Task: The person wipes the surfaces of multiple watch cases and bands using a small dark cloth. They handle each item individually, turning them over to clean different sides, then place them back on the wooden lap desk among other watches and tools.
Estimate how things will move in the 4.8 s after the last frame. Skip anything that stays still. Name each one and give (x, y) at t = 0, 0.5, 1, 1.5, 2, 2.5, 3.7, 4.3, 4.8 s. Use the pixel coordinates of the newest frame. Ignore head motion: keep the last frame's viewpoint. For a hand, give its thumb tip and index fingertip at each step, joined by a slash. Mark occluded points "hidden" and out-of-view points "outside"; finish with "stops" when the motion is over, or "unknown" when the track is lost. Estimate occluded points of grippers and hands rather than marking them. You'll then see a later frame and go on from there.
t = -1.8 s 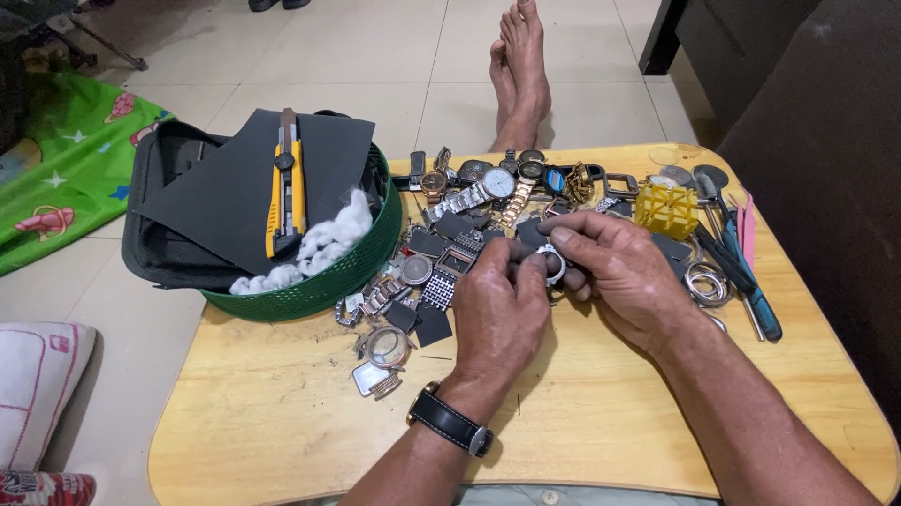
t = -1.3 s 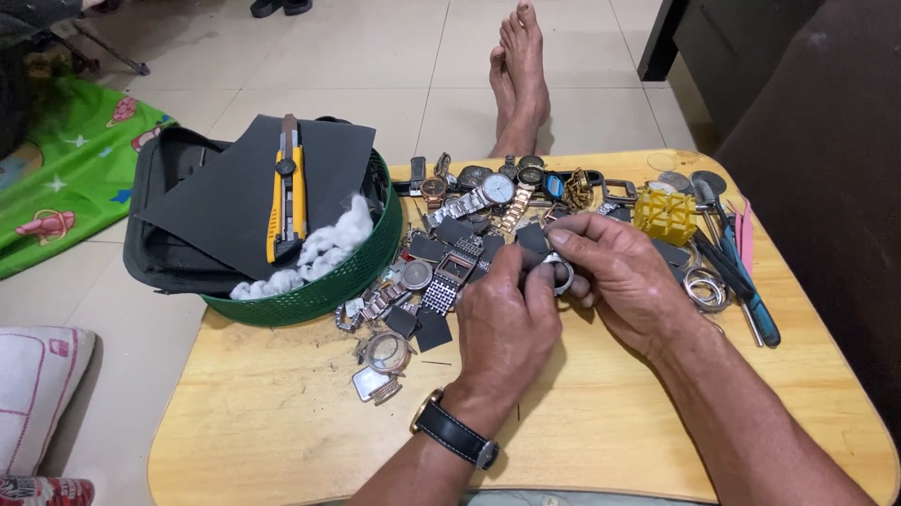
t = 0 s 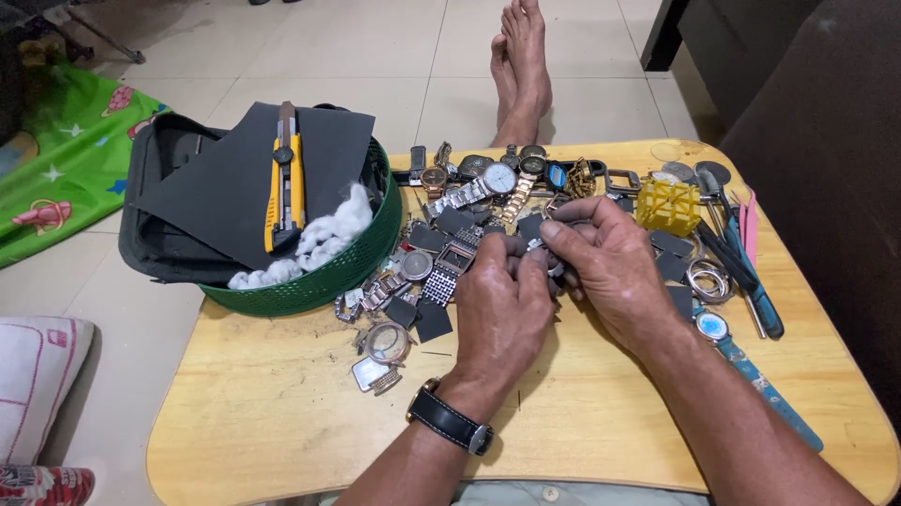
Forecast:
left hand: (528, 254)/(533, 252) (531, 254)/(540, 255) (523, 249)/(527, 240) (522, 247)/(523, 241) (511, 243)/(519, 240) (528, 253)/(541, 249) (529, 256)/(538, 253) (529, 259)/(542, 257) (519, 258)/(535, 250)

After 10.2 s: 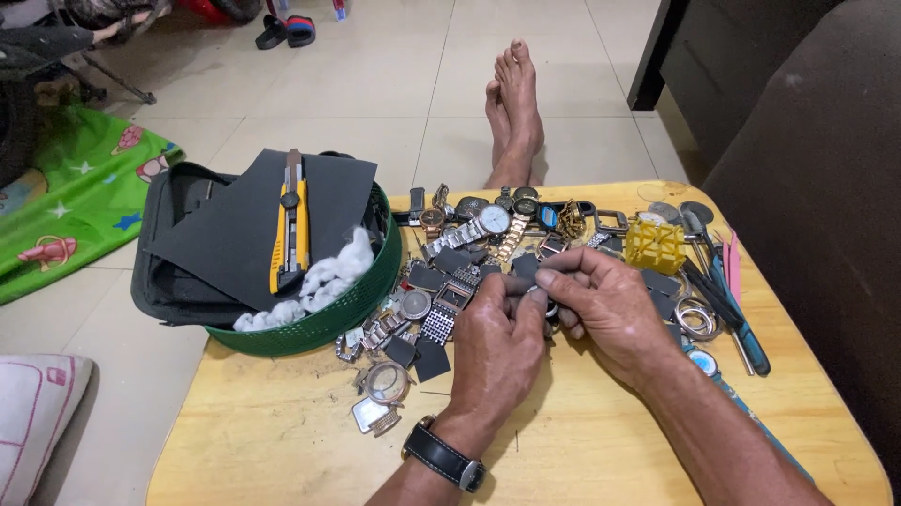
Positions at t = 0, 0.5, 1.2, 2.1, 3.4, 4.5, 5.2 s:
left hand: (540, 298)/(537, 297) (527, 296)/(532, 287) (515, 291)/(530, 286) (526, 295)/(538, 291) (523, 294)/(531, 288) (520, 293)/(531, 277) (515, 292)/(524, 283)
right hand: (546, 281)/(543, 268) (548, 285)/(542, 258) (541, 271)/(543, 258) (548, 263)/(553, 256) (545, 263)/(556, 253) (544, 260)/(555, 250) (539, 277)/(542, 259)

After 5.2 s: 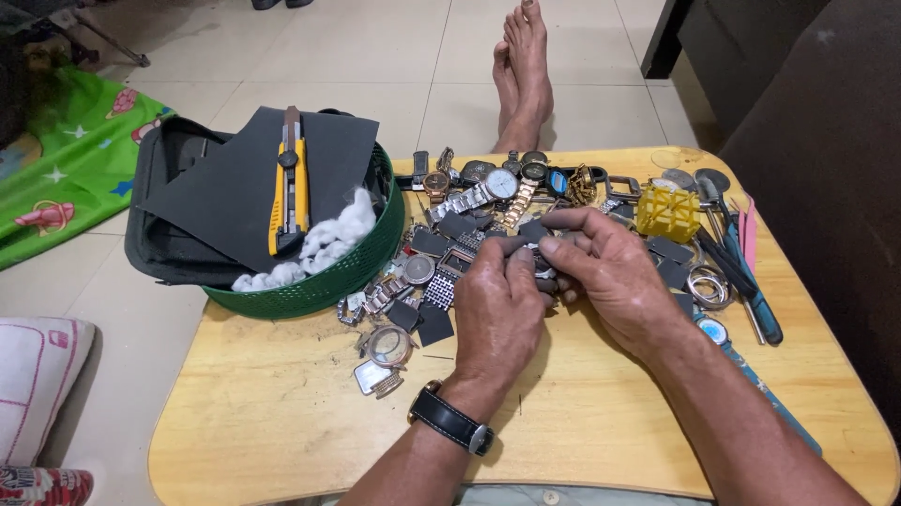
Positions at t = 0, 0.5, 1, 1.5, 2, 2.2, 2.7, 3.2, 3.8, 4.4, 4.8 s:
right hand: (543, 242)/(546, 224) (545, 241)/(550, 224) (542, 244)/(547, 224) (540, 239)/(549, 224) (534, 243)/(543, 223) (545, 226)/(556, 214) (536, 243)/(544, 223) (555, 222)/(560, 212) (557, 223)/(560, 217) (541, 237)/(548, 222) (551, 225)/(556, 218)

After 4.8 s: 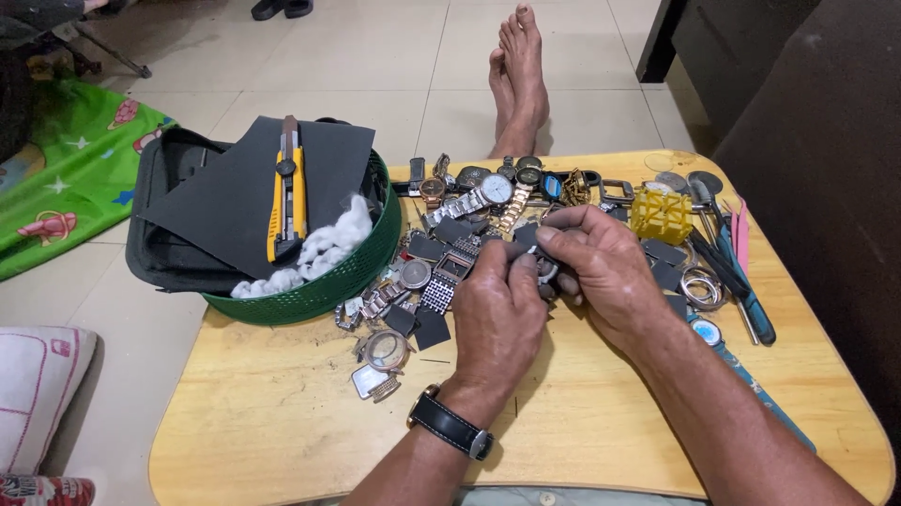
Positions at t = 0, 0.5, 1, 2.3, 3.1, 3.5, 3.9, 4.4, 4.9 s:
small dark polishing cloth (sandpaper piece): (528, 236) (552, 247) (527, 237) stops

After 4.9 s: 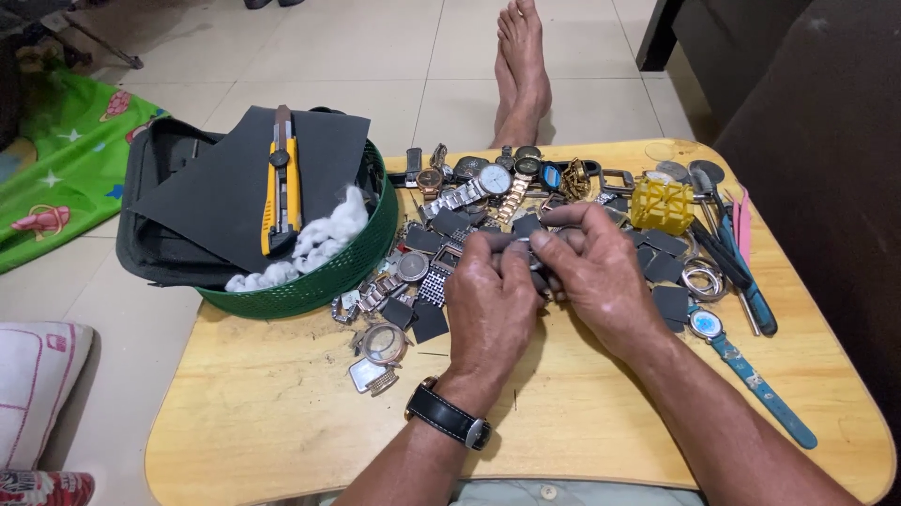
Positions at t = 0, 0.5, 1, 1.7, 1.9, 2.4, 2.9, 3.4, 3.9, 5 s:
right hand: (539, 234)/(545, 218) (551, 219)/(560, 211) (546, 231)/(557, 215) (536, 235)/(544, 216) (540, 226)/(548, 213) (533, 236)/(543, 219) (552, 221)/(559, 211) (531, 238)/(540, 220) (549, 224)/(554, 215) (542, 230)/(544, 229)

